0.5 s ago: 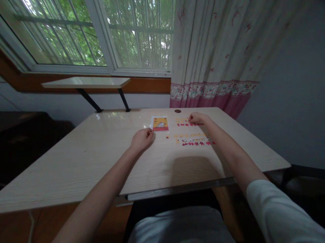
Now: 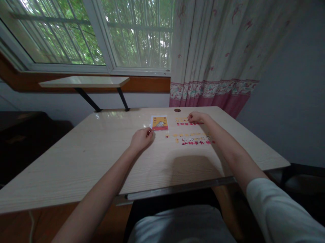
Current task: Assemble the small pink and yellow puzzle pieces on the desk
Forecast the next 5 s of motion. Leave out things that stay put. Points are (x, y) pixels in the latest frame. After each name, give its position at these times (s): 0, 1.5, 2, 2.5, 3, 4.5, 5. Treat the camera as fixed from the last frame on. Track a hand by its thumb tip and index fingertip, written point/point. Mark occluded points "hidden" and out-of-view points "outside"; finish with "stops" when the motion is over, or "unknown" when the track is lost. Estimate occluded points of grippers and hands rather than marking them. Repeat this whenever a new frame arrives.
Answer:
yellow puzzle piece with red mark: (189, 120) (166, 133) (164, 134) (167, 131) (167, 130) (152, 137) (152, 137)
left hand: (153, 132)/(153, 134) (166, 134)/(164, 136) (162, 136)/(162, 138) (167, 135)/(165, 137) (167, 134)/(164, 133) (151, 138)/(151, 137) (149, 137)/(151, 137)
right hand: (190, 123)/(190, 122) (166, 133)/(168, 134) (167, 138)/(165, 134) (170, 133)/(168, 129) (169, 132)/(169, 129) (170, 138)/(167, 137) (170, 138)/(168, 136)

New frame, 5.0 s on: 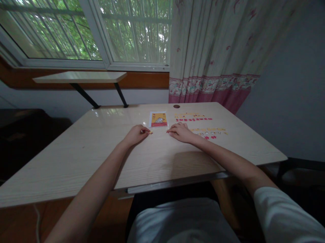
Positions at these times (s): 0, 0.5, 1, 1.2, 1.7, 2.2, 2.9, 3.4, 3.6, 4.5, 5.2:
right hand: (169, 134)/(167, 132) (169, 134)/(167, 133) (169, 134)/(167, 133) (169, 134)/(167, 133) (169, 134)/(168, 133) (170, 133)/(168, 133) (186, 115)/(185, 115) (184, 114)/(181, 113) (182, 116)/(178, 114) stops

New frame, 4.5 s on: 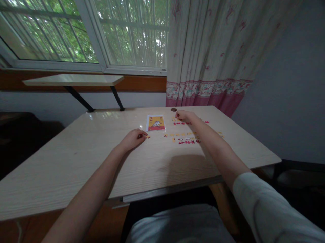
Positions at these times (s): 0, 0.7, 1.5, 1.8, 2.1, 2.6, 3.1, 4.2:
yellow puzzle piece: (176, 119) (176, 119) (176, 118) (174, 114) (163, 129) (161, 132) (162, 132) (152, 137)
left hand: (145, 137)/(147, 136) (145, 137)/(147, 136) (146, 137)/(148, 136) (147, 135)/(149, 134) (159, 136)/(159, 137) (161, 134)/(158, 136) (158, 134)/(157, 135) (146, 136)/(147, 137)
right hand: (180, 119)/(176, 119) (180, 119)/(176, 119) (178, 118)/(176, 119) (175, 116)/(173, 115) (165, 130)/(166, 128) (161, 134)/(163, 133) (163, 135)/(162, 131) (153, 137)/(153, 134)

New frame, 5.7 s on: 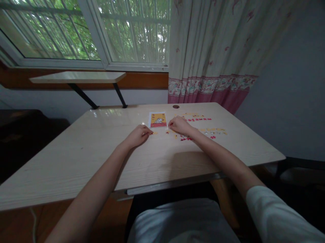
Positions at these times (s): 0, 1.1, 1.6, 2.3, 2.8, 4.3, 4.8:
yellow puzzle piece: hidden hidden hidden (183, 115) (183, 115) (173, 112) (160, 131)
left hand: (148, 134)/(153, 134) (147, 135)/(153, 134) (147, 131)/(150, 132) (146, 131)/(150, 131) (146, 132)/(150, 132) (148, 132)/(151, 132) (160, 132)/(159, 134)
right hand: (170, 126)/(168, 127) (167, 131)/(167, 131) (185, 114)/(184, 113) (184, 116)/(182, 115) (185, 116)/(181, 115) (173, 114)/(171, 114) (159, 132)/(162, 131)

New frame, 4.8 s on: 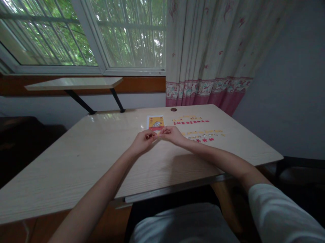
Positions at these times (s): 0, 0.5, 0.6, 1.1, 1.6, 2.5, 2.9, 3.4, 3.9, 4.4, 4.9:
yellow puzzle piece: hidden hidden hidden hidden hidden hidden hidden (181, 117) (180, 116) (177, 113) (159, 133)
left hand: (159, 136)/(157, 138) (158, 135)/(156, 138) (156, 133)/(155, 136) (147, 136)/(151, 137) (147, 139)/(153, 139) (150, 139)/(153, 138) (149, 139)/(153, 139) (145, 137)/(150, 135) (145, 137)/(150, 135) (148, 136)/(152, 136) (158, 135)/(157, 136)
right hand: (158, 136)/(160, 135) (160, 137)/(158, 134) (160, 136)/(159, 133) (158, 137)/(159, 134) (157, 137)/(157, 135) (166, 128)/(165, 129) (184, 116)/(184, 116) (181, 118)/(181, 118) (181, 118)/(180, 118) (177, 114)/(177, 115) (159, 134)/(160, 134)

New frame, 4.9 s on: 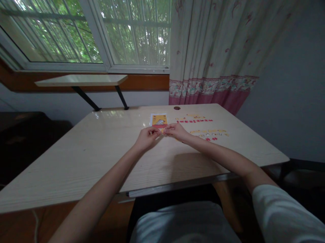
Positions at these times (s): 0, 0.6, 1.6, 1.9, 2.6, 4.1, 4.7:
left hand: (162, 132)/(160, 134) (159, 132)/(159, 135) (153, 136)/(158, 136) (154, 136)/(158, 136) (148, 135)/(152, 134) (149, 136)/(153, 136) (149, 136)/(153, 136)
right hand: (162, 132)/(164, 132) (165, 133)/(164, 132) (163, 135)/(163, 134) (163, 135)/(163, 134) (173, 130)/(172, 131) (168, 135)/(166, 133) (167, 134)/(166, 134)

